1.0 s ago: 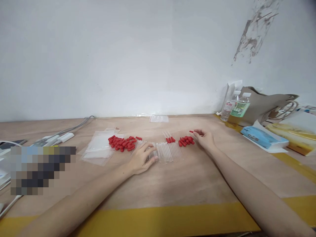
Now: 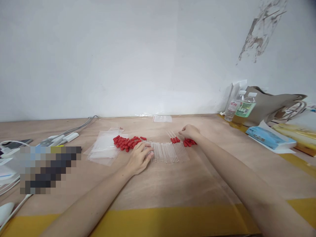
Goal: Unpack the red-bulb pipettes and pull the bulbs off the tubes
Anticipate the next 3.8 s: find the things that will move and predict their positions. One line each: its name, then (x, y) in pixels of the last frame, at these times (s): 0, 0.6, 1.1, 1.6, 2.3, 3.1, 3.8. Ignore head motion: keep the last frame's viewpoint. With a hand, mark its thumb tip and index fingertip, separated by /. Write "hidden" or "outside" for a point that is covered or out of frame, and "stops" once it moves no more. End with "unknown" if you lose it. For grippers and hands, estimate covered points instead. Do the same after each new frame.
clear glass pipette tube: (175, 133) (159, 146) (157, 161) (148, 149) hidden hidden hidden
red rubber bulb: (179, 139) (167, 147) (165, 162) (178, 144) (201, 131) hidden hidden
glass pipette with red bulb: (172, 136) (172, 136) (172, 136) (172, 136) (172, 136) (172, 136) (167, 133)
left hand: (152, 153)/(155, 151) (153, 154)/(157, 145) (158, 162)/(160, 162) (144, 151)/(146, 151) (146, 150)/(146, 149) (146, 150)/(146, 147) (144, 149)/(143, 138)
right hand: (180, 133)/(183, 135) (166, 146)/(166, 146) (166, 161)/(167, 162) (180, 147)/(178, 146) (201, 132)/(202, 132) (188, 131)/(188, 133) (169, 135)/(170, 136)

